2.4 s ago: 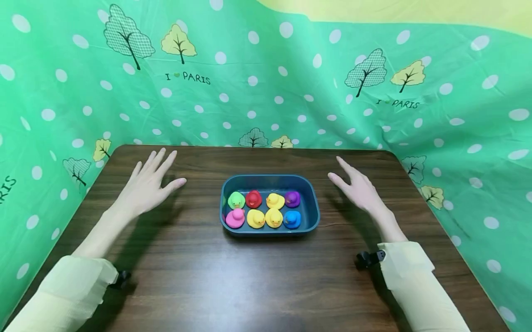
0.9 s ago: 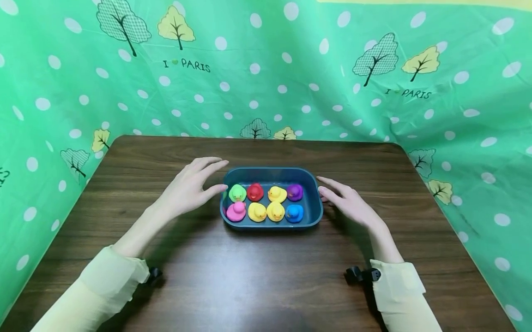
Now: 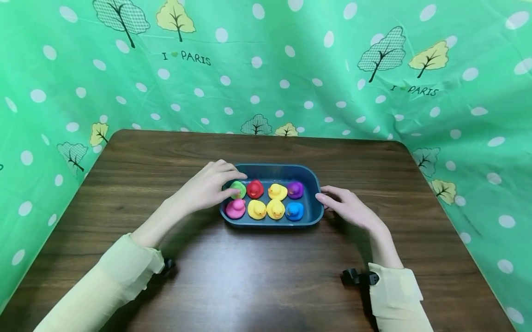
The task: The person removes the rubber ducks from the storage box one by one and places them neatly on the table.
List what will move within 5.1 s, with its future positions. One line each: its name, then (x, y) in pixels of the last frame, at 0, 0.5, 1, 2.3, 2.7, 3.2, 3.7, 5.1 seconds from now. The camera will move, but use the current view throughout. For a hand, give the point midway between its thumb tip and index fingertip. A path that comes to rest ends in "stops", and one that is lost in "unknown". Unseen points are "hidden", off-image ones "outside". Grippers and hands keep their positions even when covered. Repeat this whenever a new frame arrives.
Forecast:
green rubber duck: (239, 189) (239, 189) (238, 190) (238, 190) (239, 190) (240, 189) (241, 185) (220, 176)
left hand: (250, 187) (251, 190) (250, 191) (249, 192) (249, 192) (249, 190) (249, 186) (227, 176)

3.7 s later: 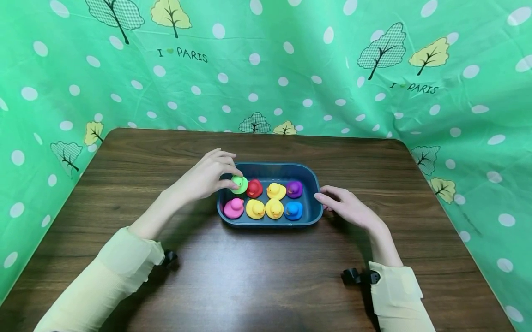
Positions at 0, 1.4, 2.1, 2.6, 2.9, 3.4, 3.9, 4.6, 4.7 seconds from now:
green rubber duck: (239, 184) (217, 176) (201, 179) (202, 181) (204, 183) stops
left hand: (247, 185) (224, 175) (208, 178) (210, 180) (212, 182) (214, 183) stops

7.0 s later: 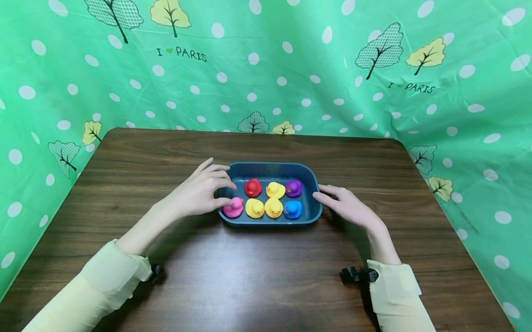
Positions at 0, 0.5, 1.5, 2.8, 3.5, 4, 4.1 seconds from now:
pink rubber duck: (233, 207) (233, 207) (234, 208) (228, 189) (204, 184) (187, 182) (185, 182)
left hand: (241, 198) (245, 201) (247, 204) (238, 188) (215, 182) (197, 179) (195, 179)

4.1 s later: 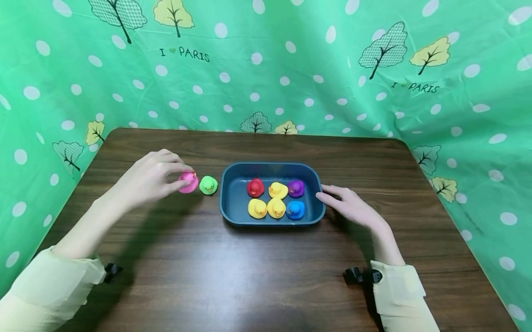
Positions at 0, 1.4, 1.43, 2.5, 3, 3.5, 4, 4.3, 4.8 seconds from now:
left hand: (198, 179) (194, 182) (194, 182) (196, 181) (197, 176) (219, 170) (245, 178) (252, 181) (263, 185)

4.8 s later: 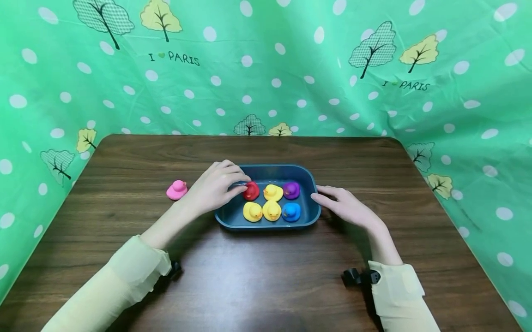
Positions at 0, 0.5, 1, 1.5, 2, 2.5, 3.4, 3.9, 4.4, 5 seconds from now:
red rubber duck: (251, 191) (251, 191) (251, 191) (251, 191) (251, 191) (251, 191) (249, 187) (239, 181) (219, 177) (185, 174)
left hand: (256, 187) (261, 193) (262, 192) (261, 191) (262, 191) (261, 190) (258, 186) (248, 180) (226, 176) (191, 172)

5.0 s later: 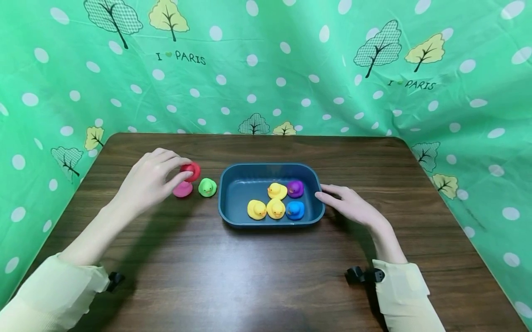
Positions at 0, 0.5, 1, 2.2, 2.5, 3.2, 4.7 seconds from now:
red rubber duck: (191, 172) (172, 174) (161, 178) (158, 187) (159, 187) hidden (158, 186)
left hand: (197, 170) (178, 172) (165, 176) (164, 184) (165, 184) (188, 169) (258, 194)

